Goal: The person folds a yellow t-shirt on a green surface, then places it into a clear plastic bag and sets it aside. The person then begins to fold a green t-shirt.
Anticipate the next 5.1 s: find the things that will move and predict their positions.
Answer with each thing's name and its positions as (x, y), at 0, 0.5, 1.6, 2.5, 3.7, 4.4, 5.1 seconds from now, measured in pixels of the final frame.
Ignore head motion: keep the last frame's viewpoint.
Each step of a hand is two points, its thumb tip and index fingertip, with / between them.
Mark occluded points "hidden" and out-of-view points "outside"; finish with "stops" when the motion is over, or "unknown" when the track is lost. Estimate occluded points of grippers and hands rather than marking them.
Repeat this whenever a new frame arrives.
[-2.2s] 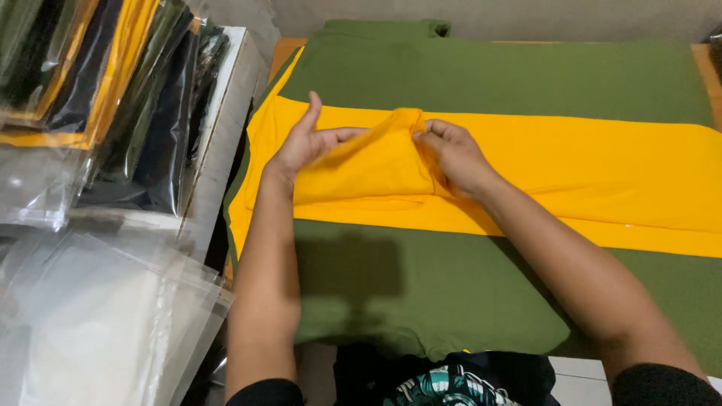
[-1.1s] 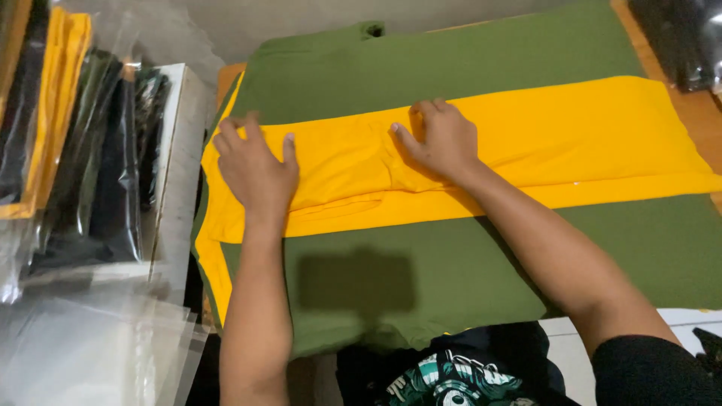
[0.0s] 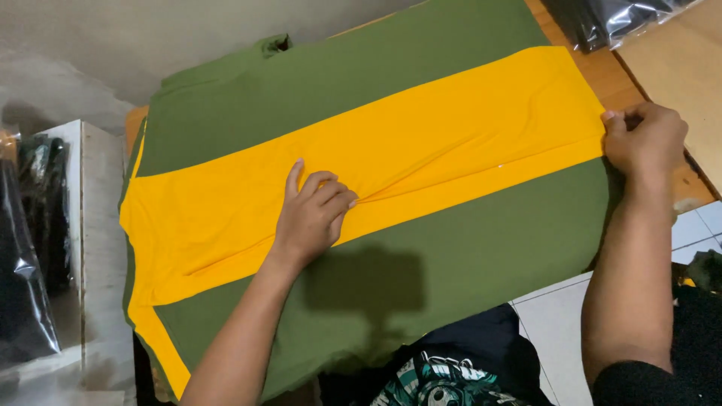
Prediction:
yellow t-shirt: (372, 171) (380, 168) (380, 169) (385, 172) (367, 170) (369, 177) (328, 188)
left hand: (347, 201)/(351, 201) (342, 196)/(336, 202) (341, 202)/(337, 206) (412, 174)/(398, 134) (429, 198)/(395, 155) (444, 243)/(402, 187) (444, 199)/(405, 158)
right hand: (613, 111)/(619, 127) (636, 100)/(635, 117) (632, 115)/(628, 127) (526, 64)/(553, 46) (568, 44)/(567, 45) (584, 74)/(591, 81) (465, 109)/(454, 90)

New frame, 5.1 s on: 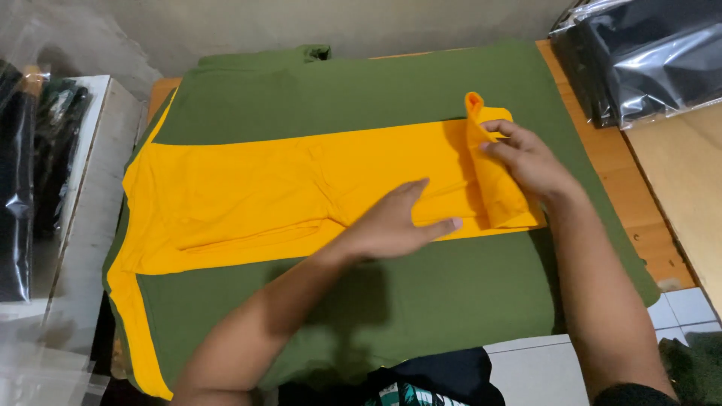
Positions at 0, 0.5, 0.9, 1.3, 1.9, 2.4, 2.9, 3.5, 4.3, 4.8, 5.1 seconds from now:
yellow t-shirt: (338, 192) (323, 191) (319, 191) (320, 193) (321, 194) (325, 199) (319, 196) (319, 200) (302, 192) (300, 193) (283, 195)
left hand: (455, 223)/(422, 179) (430, 159)/(415, 153) (411, 168)/(406, 153) (409, 170)/(393, 147) (430, 183)/(418, 147) (433, 190)/(420, 153) (435, 191)/(420, 152) (433, 193)/(418, 153) (460, 174)/(444, 164) (411, 160)/(419, 151) (287, 153)/(293, 129)
right hand: (486, 148)/(478, 128) (434, 172)/(422, 151) (432, 165)/(434, 139) (427, 166)/(434, 132) (442, 149)/(457, 117) (447, 159)/(467, 126) (453, 196)/(476, 158) (459, 130)/(481, 109) (479, 164)/(447, 159) (476, 148)/(446, 147) (374, 198)/(370, 151)

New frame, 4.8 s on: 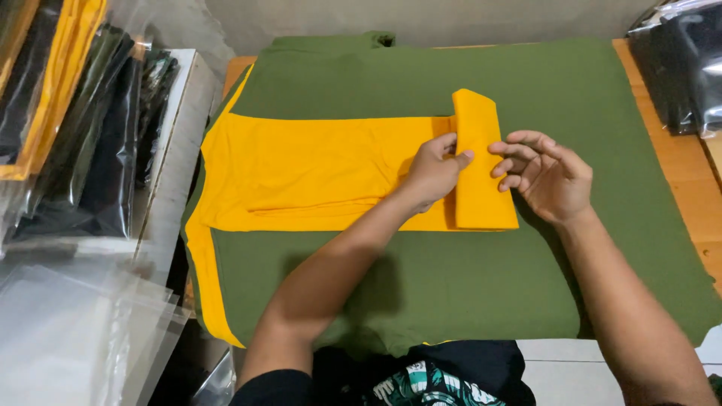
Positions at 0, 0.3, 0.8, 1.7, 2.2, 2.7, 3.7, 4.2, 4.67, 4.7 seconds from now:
yellow t-shirt: (355, 173) (343, 172) (302, 168) (300, 175) (298, 176) (295, 175) (372, 166) (506, 205) (468, 200) (470, 200)
left hand: (469, 150)/(477, 143) (354, 131)/(360, 110) (222, 148)/(217, 134) (302, 135)/(275, 122) (290, 161)/(261, 137) (270, 174)/(241, 152) (308, 231)/(330, 181) (446, 261)/(459, 250) (430, 252)/(449, 253) (432, 256)/(452, 260)
right hand: (539, 143)/(507, 140) (429, 183)/(430, 137) (320, 214)/(314, 151) (321, 219)/(318, 150) (337, 224)/(344, 146) (343, 200)/(362, 133) (444, 153)/(422, 139) (596, 117)/(532, 94) (479, 95)/(480, 84) (483, 96)/(485, 81)

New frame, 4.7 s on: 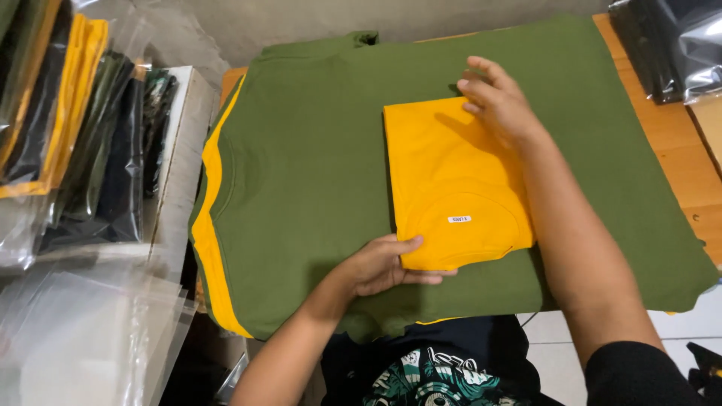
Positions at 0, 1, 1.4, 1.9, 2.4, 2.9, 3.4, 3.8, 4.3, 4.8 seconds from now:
left hand: (424, 238)/(446, 242) (420, 267)/(415, 298) (409, 147)/(393, 148) (392, 112)/(393, 120) (429, 128)/(431, 108) (424, 128)/(416, 105) (416, 186)/(395, 161) (410, 263)/(397, 226) (258, 364)/(246, 324) (165, 382)/(135, 366)
right hand: (464, 83)/(466, 68) (540, 229)/(541, 256) (517, 175)/(522, 175) (518, 154)/(509, 150) (505, 144)/(515, 116) (446, 123)/(467, 103) (494, 182)/(513, 160) (495, 255)/(529, 217) (498, 282)/(539, 235) (500, 284)/(541, 237)

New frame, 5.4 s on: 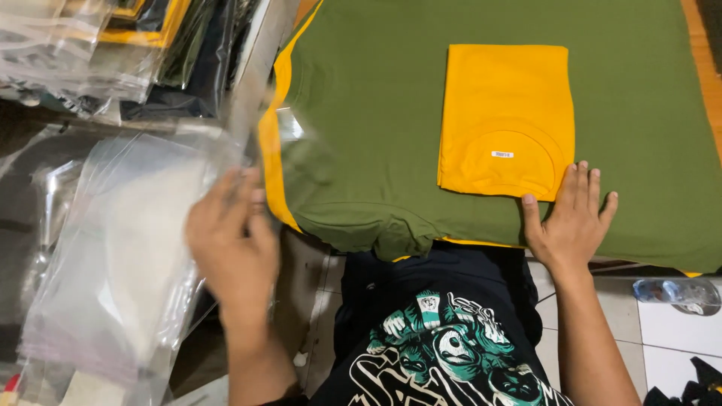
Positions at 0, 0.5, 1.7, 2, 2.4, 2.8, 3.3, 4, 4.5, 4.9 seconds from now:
yellow t-shirt: (508, 121) (508, 121) (505, 117) (506, 119) (524, 166) (529, 166) (532, 171) (517, 169) (521, 180) (483, 222)
clear plastic bag: (257, 141) (413, 56) (393, 60) stops
left hand: (249, 204)/(256, 175) (421, 119)/(443, 110) (470, 160)/(438, 129) (457, 147)/(433, 119) (473, 193)/(440, 154) (486, 159)/(447, 127) (513, 182)/(497, 125) (522, 187)/(522, 126) (502, 170)/(510, 129) (455, 134)/(453, 131)
right hand: (528, 195)/(575, 165) (521, 191)/(568, 162) (553, 124)/(568, 125) (551, 122)/(556, 134) (575, 173)/(574, 180) (585, 141)/(574, 131) (556, 166)/(565, 118) (527, 195)/(528, 136) (537, 196)/(529, 139) (514, 241)/(486, 186)

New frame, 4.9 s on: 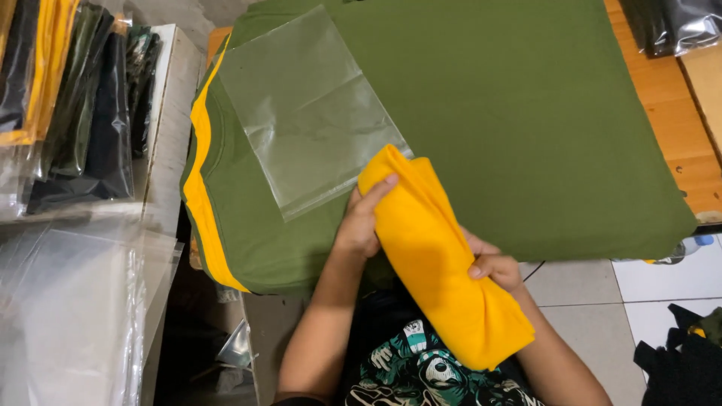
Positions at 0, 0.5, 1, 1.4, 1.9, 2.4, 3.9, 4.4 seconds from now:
yellow t-shirt: (442, 257) (437, 272) (455, 266) (456, 268) (450, 267) (441, 268) (446, 201) (469, 172)
clear plastic bag: (312, 112) (312, 112) (309, 109) (313, 111) (325, 119) (341, 123) (441, 132) (482, 172)
left hand: (395, 174)/(394, 165) (403, 182)/(385, 159) (323, 178)/(320, 167) (330, 172)/(334, 171) (345, 173)/(352, 177) (350, 172)/(362, 172) (449, 240)/(361, 179) (497, 308)/(425, 199)
right hand: (475, 278)/(437, 221) (437, 267)/(431, 202) (460, 256)/(444, 195) (461, 256)/(442, 196) (454, 257)/(434, 197) (450, 257)/(430, 199) (458, 195)/(460, 132) (482, 169)/(481, 108)

